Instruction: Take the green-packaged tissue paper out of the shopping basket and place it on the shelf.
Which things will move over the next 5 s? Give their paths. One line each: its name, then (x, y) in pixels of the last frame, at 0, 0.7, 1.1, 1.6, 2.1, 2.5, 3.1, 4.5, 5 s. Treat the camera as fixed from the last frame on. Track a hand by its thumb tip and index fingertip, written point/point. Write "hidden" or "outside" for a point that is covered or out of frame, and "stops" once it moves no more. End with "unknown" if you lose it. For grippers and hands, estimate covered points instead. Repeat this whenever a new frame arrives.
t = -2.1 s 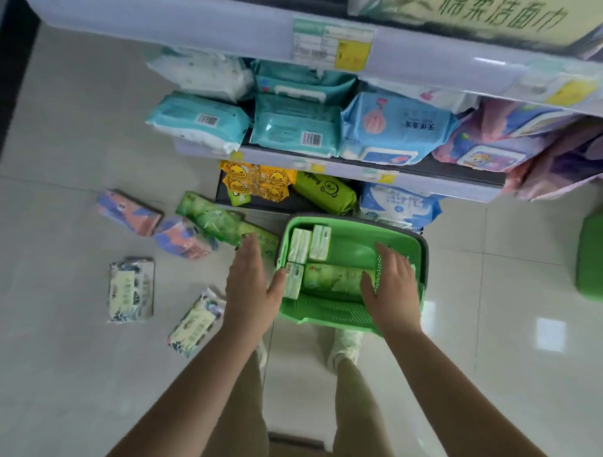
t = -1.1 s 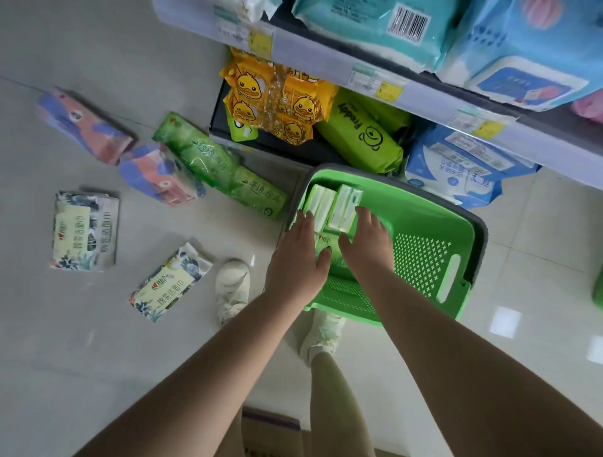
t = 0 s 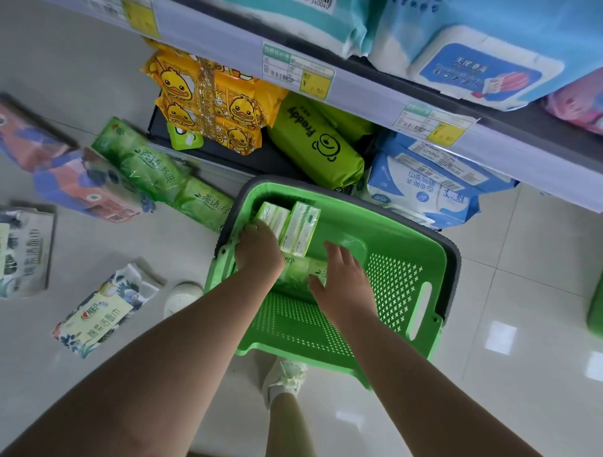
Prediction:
green tissue multipack: (271, 221) (271, 210) (98, 176) hidden hidden hidden hidden hidden hidden
left hand: (267, 250)/(250, 219) (271, 237)/(246, 208) (66, 265)/outside unknown
right hand: (309, 274)/(325, 235) (322, 285)/(337, 247) (332, 289)/(361, 231) unknown

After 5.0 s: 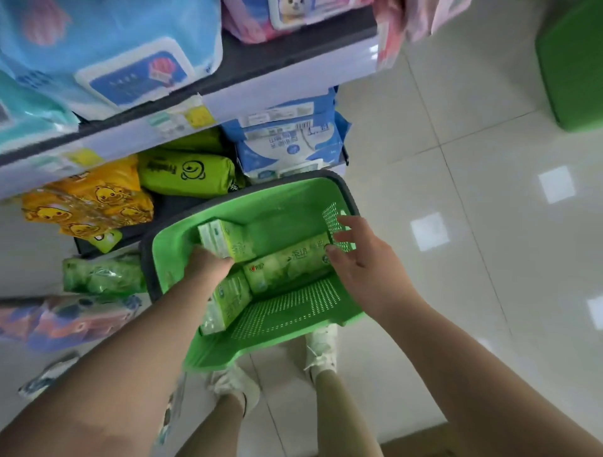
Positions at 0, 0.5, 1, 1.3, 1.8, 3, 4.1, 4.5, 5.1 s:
green tissue multipack: (224, 240) (229, 240) (201, 258) (10, 319) hidden hidden hidden hidden hidden
left hand: (233, 260)/(193, 247) (231, 252)/(206, 247) (153, 293)/(139, 294) unknown
right hand: (328, 242)/(335, 213) (313, 237)/(322, 210) (280, 224)/(305, 188) (259, 221)/(332, 141) unknown

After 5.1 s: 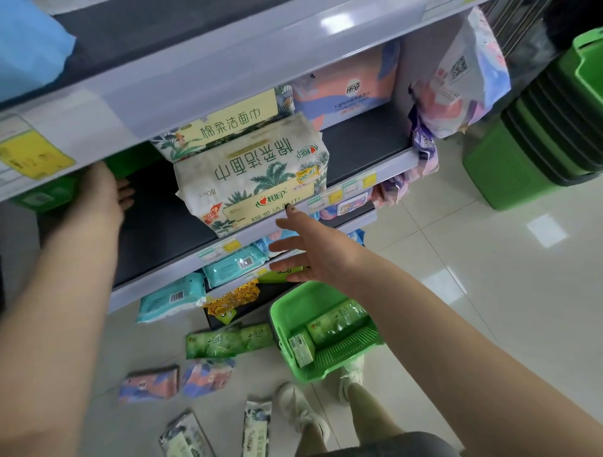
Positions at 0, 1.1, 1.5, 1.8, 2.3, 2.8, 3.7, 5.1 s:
green tissue multipack: (94, 176) hidden hidden hidden hidden hidden (71, 162) (71, 162)
green tissue multipack: (301, 348) (301, 348) (304, 342) (299, 343) (302, 343) (313, 331) (283, 332) (51, 243)
left hand: (96, 154)/(114, 164) (317, 348)/(300, 322) (316, 343)/(300, 336) (312, 348)/(292, 348) (310, 347)/(296, 345) (300, 348)/(294, 356) (252, 450)/(246, 413) (79, 220)/(96, 214)
right hand: (282, 208)/(270, 220) (376, 306)/(364, 312) (378, 297)/(371, 306) (376, 292)/(369, 300) (374, 293)/(368, 300) (358, 285)/(353, 290) (305, 311)/(316, 302) (263, 285)/(283, 256)

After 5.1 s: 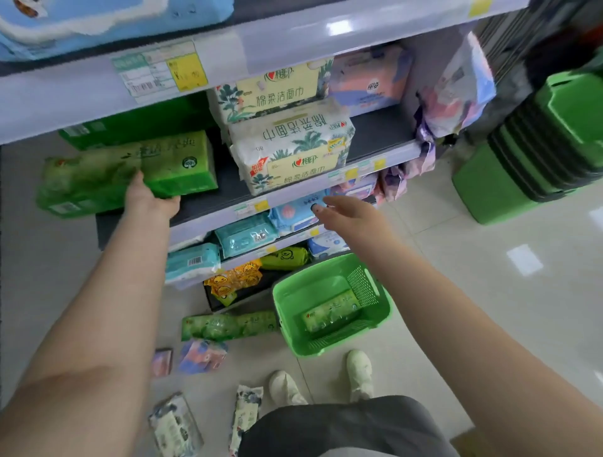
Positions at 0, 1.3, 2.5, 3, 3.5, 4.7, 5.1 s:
green tissue multipack: (127, 173) (163, 167) stops
green tissue multipack: (331, 311) (331, 311) (331, 311) (333, 309) (330, 299) (268, 244) (162, 200)
left hand: (146, 162)/(158, 160) (240, 206)/(224, 193) (326, 322)/(319, 308) (322, 329)/(313, 302) (327, 326)/(309, 301) (236, 304)/(209, 234) (120, 267)/(88, 198)
right hand: (312, 204)/(321, 195) (327, 218)/(333, 200) (351, 309)/(349, 295) (347, 315)/(346, 306) (343, 294)/(341, 300) (257, 224)/(260, 241) (222, 203)/(222, 189)

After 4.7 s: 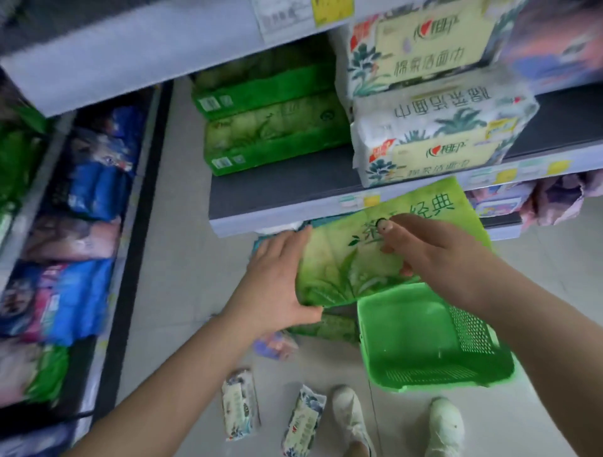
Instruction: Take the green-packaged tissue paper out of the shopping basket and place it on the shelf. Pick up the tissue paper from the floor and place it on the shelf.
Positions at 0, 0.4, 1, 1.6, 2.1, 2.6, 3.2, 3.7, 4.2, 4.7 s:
green tissue multipack: (377, 247) (269, 177) (273, 119) (277, 106) (267, 108) stops
left hand: (323, 310)/(309, 222) (217, 238)/(204, 165) (232, 159)/(228, 93) (255, 135)/(243, 95) (273, 148)/(245, 97) (263, 327)/(242, 292) (292, 373)/(261, 328) (277, 358)/(246, 310) (219, 365)/(204, 324) (243, 350)/(239, 326)
right hand: (375, 217)/(372, 241) (335, 183)/(336, 168) (342, 165)/(345, 154) (323, 138)/(331, 128) (307, 168)/(318, 143) (293, 288)/(286, 244) (319, 334)/(299, 285) (285, 344)/(263, 294) (234, 354)/(224, 310) (270, 344)/(267, 312)

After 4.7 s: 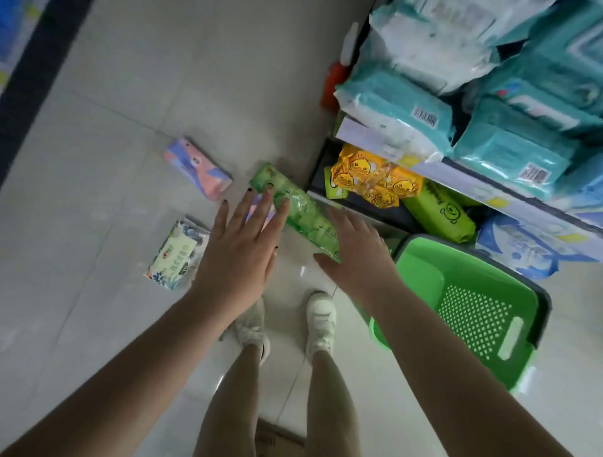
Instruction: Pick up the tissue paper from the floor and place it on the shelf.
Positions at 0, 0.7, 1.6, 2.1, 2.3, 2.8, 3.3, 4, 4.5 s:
green tissue multipack: (318, 231) (322, 233) (316, 245) (317, 257) (316, 250) (342, 209) (483, 78) outside outside
left hand: (273, 242)/(281, 198) (276, 280)/(278, 256) (294, 281)/(295, 263) (290, 289)/(292, 261) (278, 303)/(285, 263) (285, 331)/(319, 256) unknown
right hand: (314, 253)/(327, 201) (317, 254)/(331, 229) (305, 249)/(330, 223) (309, 265)/(335, 237) (312, 269)/(340, 229) (362, 289)/(411, 186) unknown

